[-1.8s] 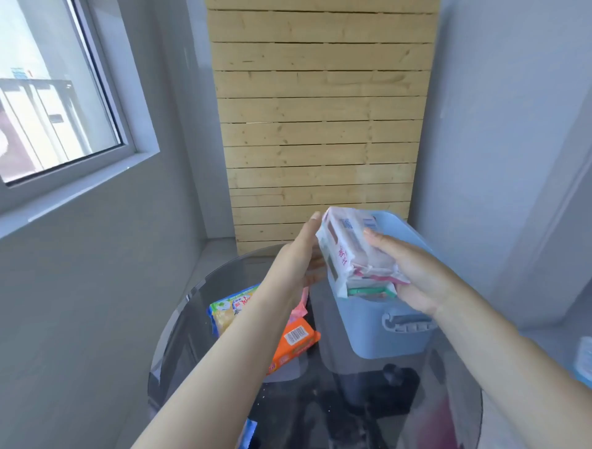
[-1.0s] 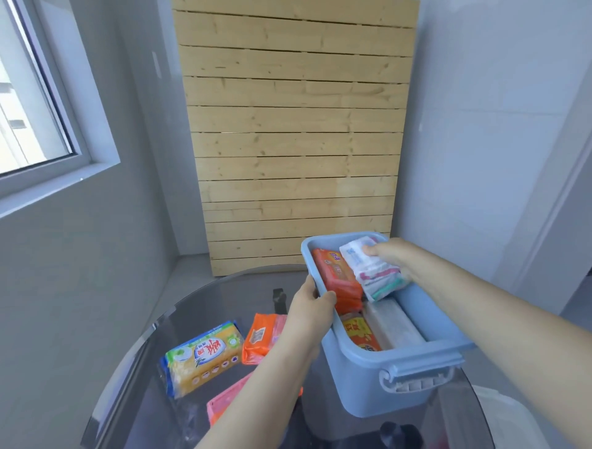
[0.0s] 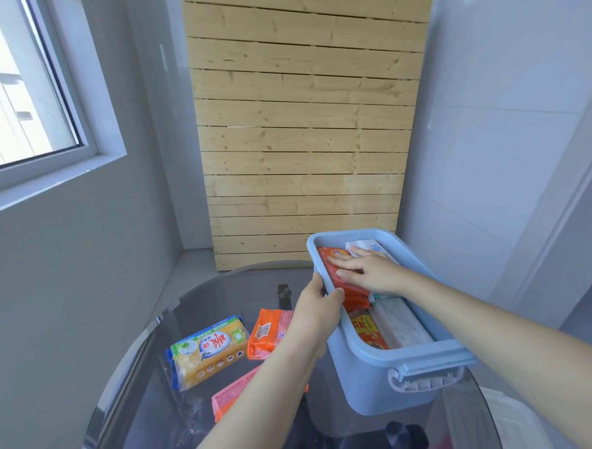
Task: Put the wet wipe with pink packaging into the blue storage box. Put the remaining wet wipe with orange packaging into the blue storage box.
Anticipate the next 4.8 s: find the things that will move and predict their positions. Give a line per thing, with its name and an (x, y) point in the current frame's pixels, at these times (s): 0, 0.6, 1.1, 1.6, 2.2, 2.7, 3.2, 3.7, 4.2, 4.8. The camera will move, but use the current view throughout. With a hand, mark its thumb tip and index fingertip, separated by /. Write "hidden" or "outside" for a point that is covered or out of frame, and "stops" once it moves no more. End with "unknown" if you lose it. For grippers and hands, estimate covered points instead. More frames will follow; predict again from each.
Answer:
orange wet wipe pack: (269, 333) (269, 333) (269, 333) (271, 334) (259, 379) (255, 391) (242, 354) (329, 280) (383, 290) (364, 313)
orange wet wipe pack: (238, 393) (238, 393) (238, 393) (238, 393) (238, 393) (238, 393) (229, 417) (338, 344) (404, 329) hidden
left hand: (338, 290)/(346, 277) (331, 291)/(334, 278) (242, 333)/(253, 315) (254, 324)/(260, 323) (239, 363)/(249, 355) (246, 371)/(252, 378) (230, 338)/(235, 318) (315, 265)/(320, 245) (346, 274)/(340, 265) (341, 298)/(353, 286)
right hand: (336, 270)/(326, 255) (339, 268)/(332, 252) (268, 327)/(261, 303) (277, 326)/(274, 341) (258, 390)/(253, 408) (259, 391)/(259, 395) (255, 348)/(261, 325) (329, 261)/(337, 231) (382, 279)/(370, 277) (364, 288)/(357, 310)

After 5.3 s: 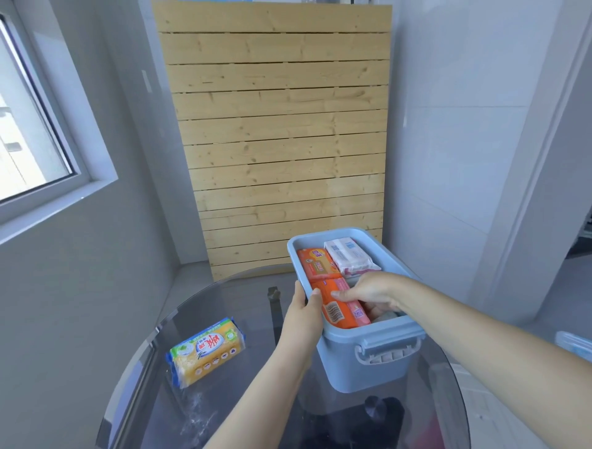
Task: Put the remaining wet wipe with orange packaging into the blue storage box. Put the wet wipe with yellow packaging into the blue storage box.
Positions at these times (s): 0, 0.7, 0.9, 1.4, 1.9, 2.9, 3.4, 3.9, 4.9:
yellow wet wipe pack with blue ends: outside outside outside outside (217, 340) (220, 315) (317, 309) (384, 259) (379, 289)
yellow wet wipe pack with blue ends: (205, 352) (205, 352) (205, 352) (205, 352) (205, 352) (213, 355) (303, 362) (391, 297) hidden
left hand: (317, 287)/(322, 276) (204, 406)/(217, 390) outside/(161, 432) outside/(146, 438) (172, 349)/(181, 339) (195, 315)/(197, 313) (294, 286)/(275, 268) (326, 281)/(316, 277) (312, 272)/(308, 280)
right hand: (328, 297)/(333, 301) (236, 388)/(243, 370) outside outside (222, 333)/(231, 312) (218, 319)/(248, 309) (301, 302)/(288, 298) (372, 252)/(373, 263) (368, 273)/(378, 256)

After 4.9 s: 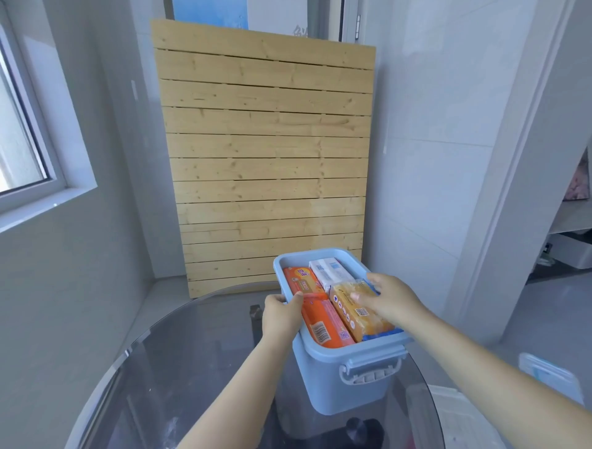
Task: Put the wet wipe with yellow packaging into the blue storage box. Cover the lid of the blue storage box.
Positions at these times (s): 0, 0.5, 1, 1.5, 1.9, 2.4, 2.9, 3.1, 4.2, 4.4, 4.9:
yellow wet wipe pack with blue ends: (363, 309) (314, 297) (314, 297) (314, 297) (314, 297) (314, 297) (314, 297) (314, 297) (314, 297) (314, 297) hidden
blue storage box: (342, 333) (299, 334) (269, 347) (279, 338) (285, 338) stops
white box lid with handle: (453, 418) (453, 418) (453, 418) (453, 418) (453, 418) outside (517, 418) (549, 364) (283, 224) (268, 249) (277, 290)
left hand: (298, 291)/(294, 299) (273, 311)/(283, 325) (277, 335)/(285, 350) (331, 322)/(333, 339) (488, 401)/(497, 407) outside outside/(468, 407) (565, 413)/(503, 360) (207, 225)/(236, 223) (164, 237)/(200, 241) (195, 289)/(201, 303)
right hand: (353, 294)/(361, 277) (339, 315)/(352, 282) (337, 321)/(355, 301) (361, 296)/(362, 285) (499, 392)/(486, 383) outside outside/(579, 445) outside (332, 228)/(348, 197) (328, 258)/(350, 228) (339, 279)/(348, 284)

